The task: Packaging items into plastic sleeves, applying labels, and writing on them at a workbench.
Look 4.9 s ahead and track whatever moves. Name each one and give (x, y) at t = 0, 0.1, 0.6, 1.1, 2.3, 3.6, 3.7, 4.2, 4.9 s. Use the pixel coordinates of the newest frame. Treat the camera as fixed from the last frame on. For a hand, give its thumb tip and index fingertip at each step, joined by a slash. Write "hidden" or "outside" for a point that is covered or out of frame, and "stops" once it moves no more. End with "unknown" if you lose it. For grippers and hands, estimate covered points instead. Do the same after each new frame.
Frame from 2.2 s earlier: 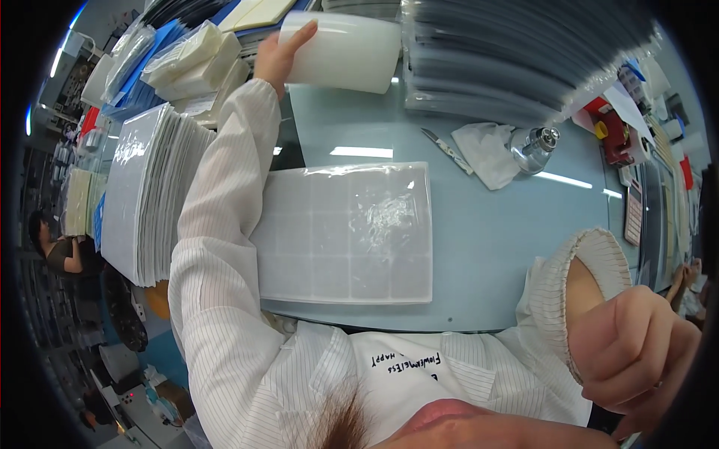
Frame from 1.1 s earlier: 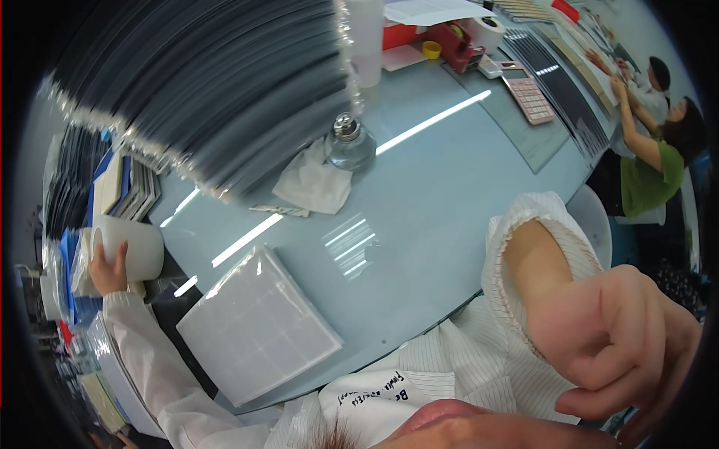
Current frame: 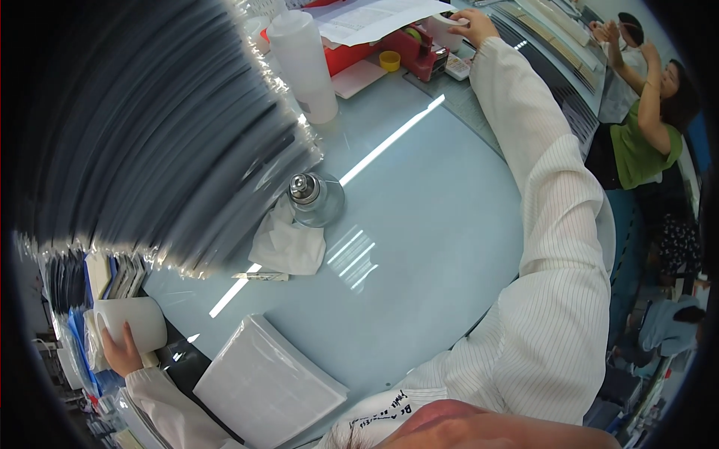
right hand: (452, 31)/(451, 17) (445, 29)/(448, 19) (437, 28)/(443, 20) (434, 24)/(448, 20) (452, 33)/(450, 25) (445, 30)/(448, 16) (444, 30)/(451, 21) (451, 29)/(456, 22) (450, 30)/(452, 24)

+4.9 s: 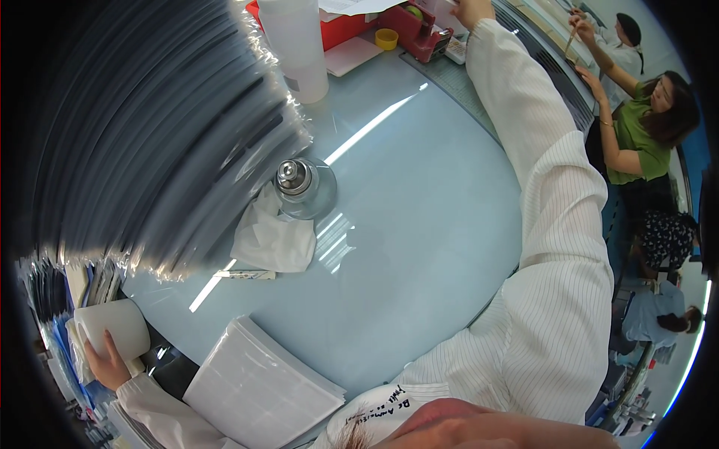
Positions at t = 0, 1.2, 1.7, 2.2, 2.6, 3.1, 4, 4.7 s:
yellow bottle cap: (386, 39) (352, 72) (297, 165) (294, 168) (345, 141) (402, 35) stops
small clear pump bottle: (306, 186) (306, 186) (306, 186) (306, 186) (343, 166) (397, 56) stops
small white paper card: (352, 56) (352, 56) (352, 56) (352, 56) (352, 56) (352, 56) hidden (358, 24)
right hand: (454, 12)/(457, 6) (348, 106)/(340, 61) (310, 188)/(297, 142) (307, 196)/(294, 148) (348, 191)/(342, 126) (382, 72)/(417, 37) (342, 36)/(339, 31) (334, 47)/(336, 35)

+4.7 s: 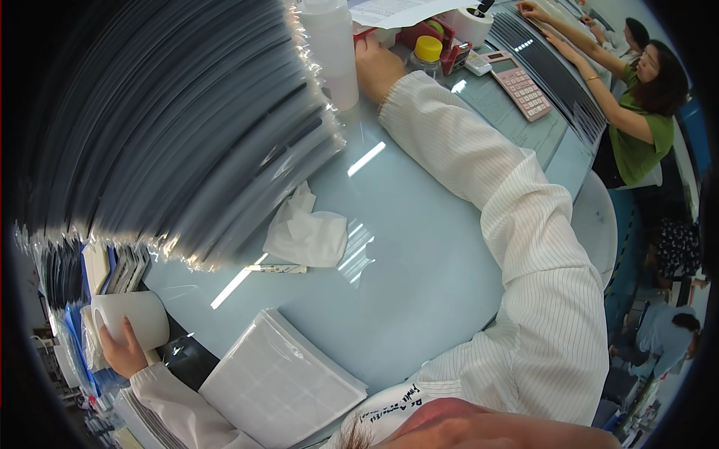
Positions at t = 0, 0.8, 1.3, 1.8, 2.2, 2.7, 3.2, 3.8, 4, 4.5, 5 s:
yellow bottle cap: (428, 48) (428, 48) (428, 48) (428, 48) (428, 48) (428, 48) (428, 48) (402, 36) stops
small clear pump bottle: (425, 66) (425, 66) (425, 66) (425, 66) (425, 66) (425, 66) (425, 66) (398, 58) stops
small white paper card: (384, 37) (383, 59) (387, 47) (391, 35) (389, 36) (392, 34) (380, 43) stops
right hand: (362, 59)/(364, 47) (421, 92)/(433, 89) (381, 65)/(383, 66) (374, 54)/(373, 39) (375, 61)/(371, 36) (372, 55)/(377, 41) (393, 93)/(410, 83) (409, 82)/(418, 77) (462, 49)/(470, 49) (470, 22)/(455, 20) (469, 22)/(464, 20)

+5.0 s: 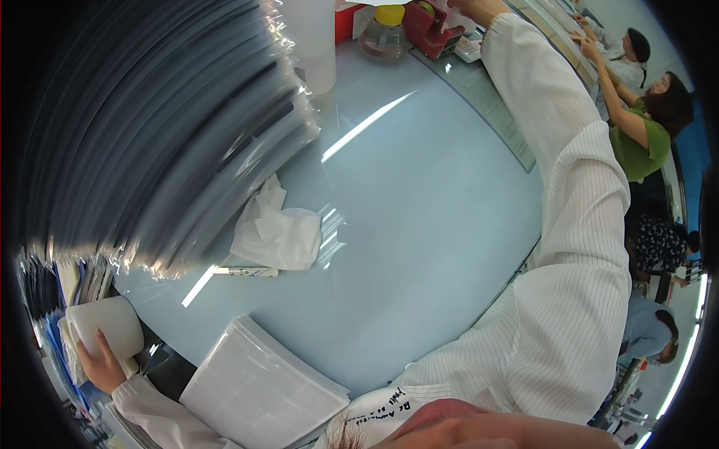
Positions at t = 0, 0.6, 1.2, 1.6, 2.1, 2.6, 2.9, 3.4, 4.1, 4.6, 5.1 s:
small roll of white labels: (461, 15) (446, 19) (465, 14) (456, 17) (463, 14) stops
right hand: (461, 8)/(454, 5) (452, 19)/(446, 2) (456, 21)/outside (464, 18)/(470, 7) (471, 15)/(478, 15) (485, 26)/(493, 31) (481, 31)/(490, 31) (488, 23)/(501, 17) (485, 30)/(500, 29) (477, 19)/(481, 29) (473, 29)/(476, 13)

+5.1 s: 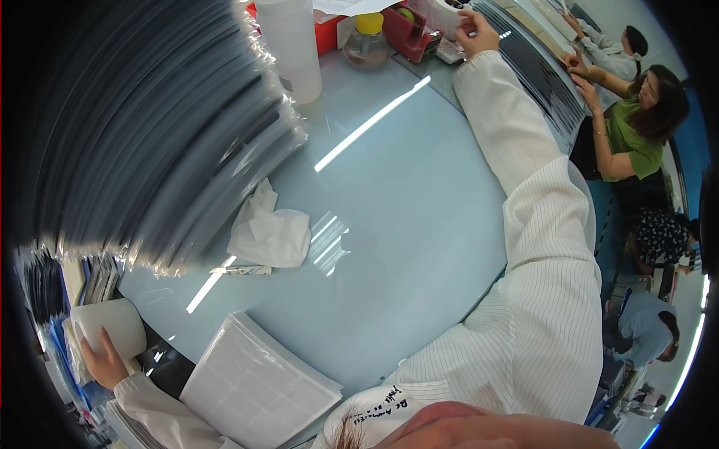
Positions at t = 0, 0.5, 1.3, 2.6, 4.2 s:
left hand: (97, 331)/(81, 336) (95, 334)/(80, 340) (96, 337)/(81, 342) (96, 337)/(81, 341) (169, 378)/(141, 369)
right hand: (457, 30)/(460, 15) (463, 24)/(452, 18) (433, 14)/(427, 17) (455, 46)/(446, 41) (302, 367)/(299, 362)

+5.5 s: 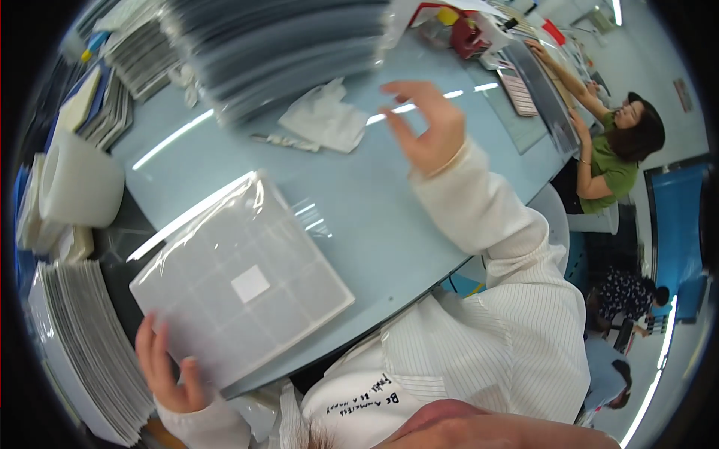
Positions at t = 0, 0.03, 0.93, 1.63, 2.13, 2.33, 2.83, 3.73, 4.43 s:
white rectangular label: (249, 284) (249, 284) (249, 284) (249, 284) (249, 284) (249, 284) (249, 284) (249, 284) (287, 268)
plastic-wrapped pack of grid sheets: (239, 280) (239, 280) (239, 280) (239, 280) (239, 280) (239, 280) (239, 280) (241, 284) (265, 279)
black pen: hidden hidden hidden hidden hidden hidden hidden (339, 212) (367, 205)
left hand: (194, 361)/(165, 329) (173, 357)/(146, 329) (140, 338)/(146, 330) (128, 331)/(140, 333) (127, 346)/(140, 346) (129, 340)/(144, 342) (134, 339)/(151, 346) (162, 332)/(167, 331) (204, 345)/(187, 329)
right hand: (387, 112)/(390, 90) (408, 94)/(413, 75) (487, 56)/(487, 55) (502, 1)/(497, 5) outside/(463, 2) outside/(475, 3) (547, 11)/(554, 7) (332, 239)/(320, 221) (355, 252)/(348, 208)

